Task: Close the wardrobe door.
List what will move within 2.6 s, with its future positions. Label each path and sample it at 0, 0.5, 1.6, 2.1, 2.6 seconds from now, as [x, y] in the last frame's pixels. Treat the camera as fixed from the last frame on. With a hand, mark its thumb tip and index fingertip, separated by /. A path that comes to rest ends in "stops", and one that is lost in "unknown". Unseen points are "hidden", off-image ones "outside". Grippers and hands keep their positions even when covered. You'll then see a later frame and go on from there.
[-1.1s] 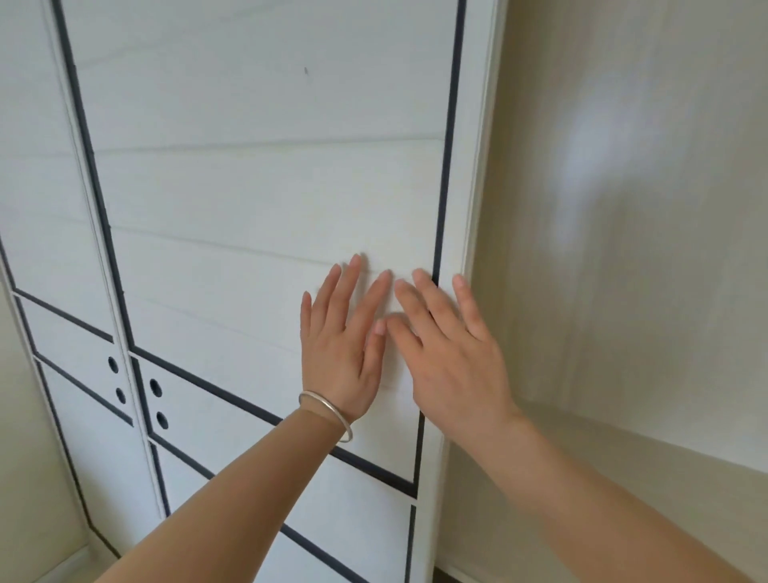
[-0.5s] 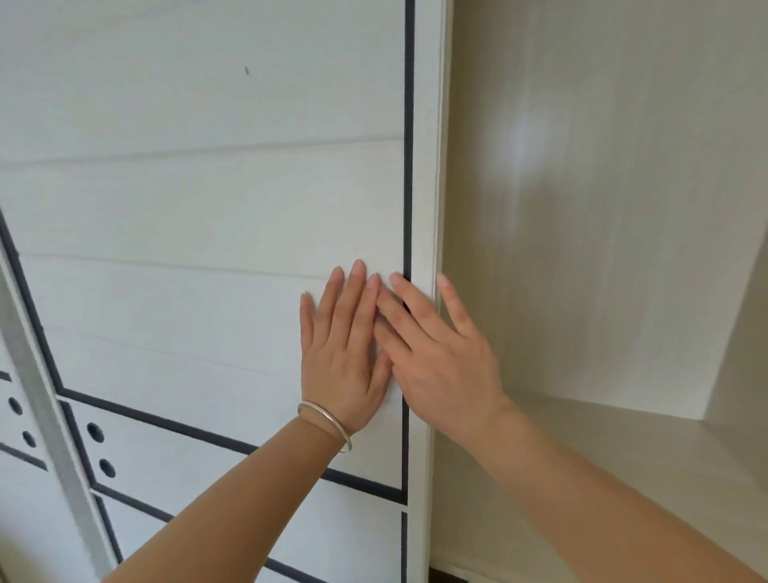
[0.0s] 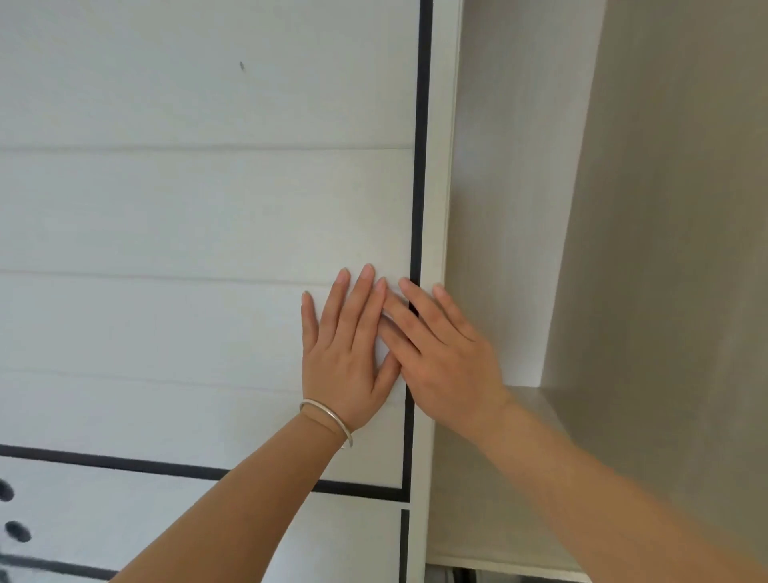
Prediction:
white sliding wardrobe door with black trim: [192, 279] [397, 285] [550, 294] [571, 293] [715, 347]
left hand: [396, 332]/[376, 273] [582, 346]/[566, 280] [740, 361]/outside [758, 360]/outside outside
right hand: [402, 334]/[382, 298] [583, 360]/[569, 304] [750, 365]/[753, 315] outside outside

